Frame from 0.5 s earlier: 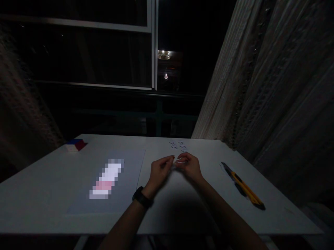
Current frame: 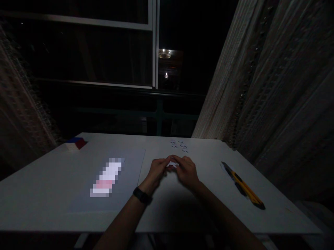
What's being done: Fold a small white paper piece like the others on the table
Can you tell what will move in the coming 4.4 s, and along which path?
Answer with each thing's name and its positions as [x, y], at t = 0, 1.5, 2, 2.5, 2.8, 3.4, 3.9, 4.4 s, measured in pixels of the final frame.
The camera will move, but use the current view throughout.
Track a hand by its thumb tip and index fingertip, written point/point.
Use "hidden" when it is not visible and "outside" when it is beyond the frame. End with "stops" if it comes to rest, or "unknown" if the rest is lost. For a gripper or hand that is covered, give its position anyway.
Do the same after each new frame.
small white paper piece: [173, 164] [173, 161] [173, 161] [174, 161] [177, 159] [183, 161] stops
left hand: [171, 158]/[174, 163] [173, 158]/[172, 168] [173, 160]/[172, 168] [172, 160]/[173, 168] [174, 162]/[175, 168] [169, 159]/[173, 172] [175, 161]/[181, 165] [178, 165]/[179, 164]
right hand: [176, 166]/[171, 158] [177, 159]/[172, 171] [176, 160]/[174, 171] [177, 160]/[175, 170] [175, 161]/[174, 166] [178, 158]/[178, 169] [175, 163]/[175, 172] [177, 162]/[176, 171]

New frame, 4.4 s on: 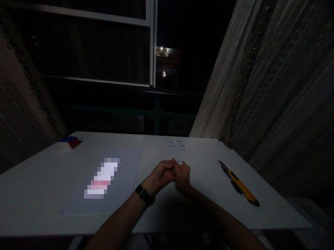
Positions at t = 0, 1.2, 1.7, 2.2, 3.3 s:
small white paper piece: [180, 162] [170, 161] [171, 161] [172, 167] [172, 160]
left hand: [175, 164]/[177, 163] [170, 158]/[171, 161] [173, 163]/[169, 159] [162, 159]/[162, 155] [169, 159]/[170, 158]
right hand: [174, 162]/[173, 170] [174, 158]/[174, 162] [175, 158]/[174, 157] [174, 162]/[174, 163] [176, 157]/[176, 152]

